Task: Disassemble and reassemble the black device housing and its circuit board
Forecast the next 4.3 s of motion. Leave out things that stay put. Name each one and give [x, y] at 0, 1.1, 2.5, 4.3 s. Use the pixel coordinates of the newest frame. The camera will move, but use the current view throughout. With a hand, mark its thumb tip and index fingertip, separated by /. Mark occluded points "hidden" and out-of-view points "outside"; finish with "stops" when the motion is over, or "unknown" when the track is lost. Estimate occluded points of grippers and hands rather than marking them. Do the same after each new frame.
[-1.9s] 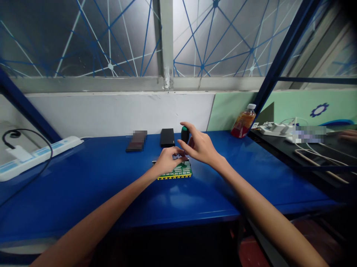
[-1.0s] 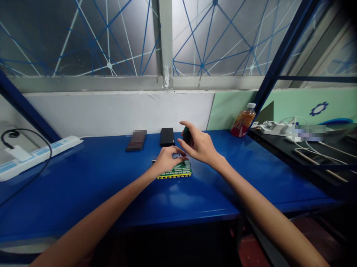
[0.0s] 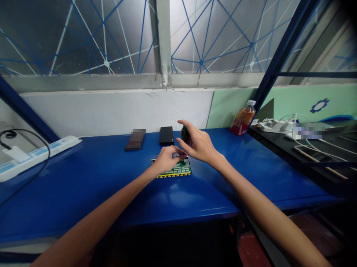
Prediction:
green and black screwdriver: [185, 139] [181, 139] [183, 141] [198, 164]
black housing base with green circuit board and yellow ports: [173, 168] [173, 168] [173, 168] [187, 126]
left hand: [186, 156]/[187, 155] [185, 156]/[187, 155] [181, 179]/[183, 152] [180, 111]/[183, 121]

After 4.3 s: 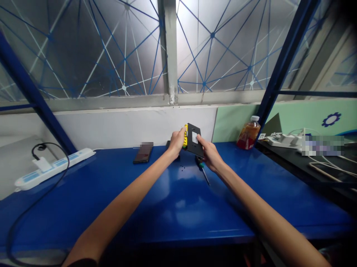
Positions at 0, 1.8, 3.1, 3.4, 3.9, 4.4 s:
black housing base with green circuit board and yellow ports: [194, 140] [180, 158] [177, 159] stops
black housing cover: [170, 148] hidden [165, 159] [165, 158] [164, 157] [163, 160]

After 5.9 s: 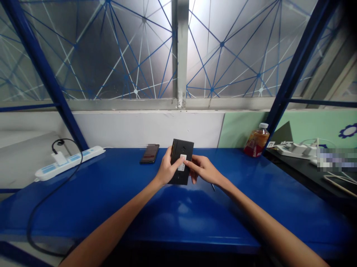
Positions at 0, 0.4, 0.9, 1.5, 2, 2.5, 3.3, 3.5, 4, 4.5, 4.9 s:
green and black screwdriver: [213, 186] [213, 186] [213, 186] [213, 186] [213, 186] [213, 186] [199, 154] [198, 156] [199, 154] stops
black housing base with green circuit board and yellow ports: [181, 162] [185, 155] [185, 160] [182, 161] [183, 167] [167, 173] [167, 178] stops
black housing cover: [178, 162] [186, 155] [187, 159] [180, 161] [183, 169] [167, 177] [167, 181] stops
left hand: [183, 155]/[182, 149] [187, 164]/[181, 150] [186, 167]/[183, 151] [190, 163]/[185, 147] [191, 176]/[190, 152] [169, 184]/[176, 163] [181, 185]/[182, 167] [186, 187]/[187, 166] [185, 173]/[187, 170] [187, 171]/[187, 172] [187, 170]/[187, 173]
right hand: [185, 161]/[187, 167] [187, 166]/[187, 165] [190, 173]/[190, 169] [191, 159]/[193, 160] [189, 155]/[191, 161] [200, 160]/[208, 155] [197, 150]/[202, 148] [196, 151]/[200, 149] [199, 147]/[203, 147] stops

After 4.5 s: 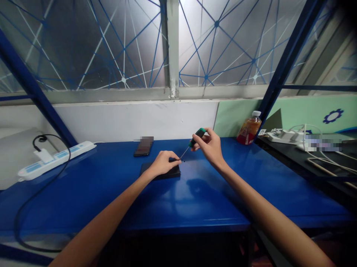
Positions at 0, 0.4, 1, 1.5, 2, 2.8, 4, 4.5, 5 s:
green and black screwdriver: [193, 142] [193, 143] [198, 139] [201, 135] [201, 136] stops
black housing base with green circuit board and yellow ports: [162, 171] [162, 171] [162, 170] [165, 160] stops
black housing cover: [162, 174] [162, 174] [162, 172] [167, 161] stops
left hand: [181, 162]/[181, 163] [182, 161]/[181, 163] [180, 178]/[181, 150] [180, 165]/[179, 137] [180, 166]/[179, 137] [180, 165]/[180, 137] [181, 168]/[182, 139] stops
right hand: [194, 135]/[198, 135] [194, 136]/[198, 136] [199, 132]/[203, 132] [206, 127]/[210, 128] [206, 128]/[210, 129] [205, 129]/[210, 124] [206, 131]/[210, 122] [205, 131]/[209, 125] [204, 131]/[207, 126]

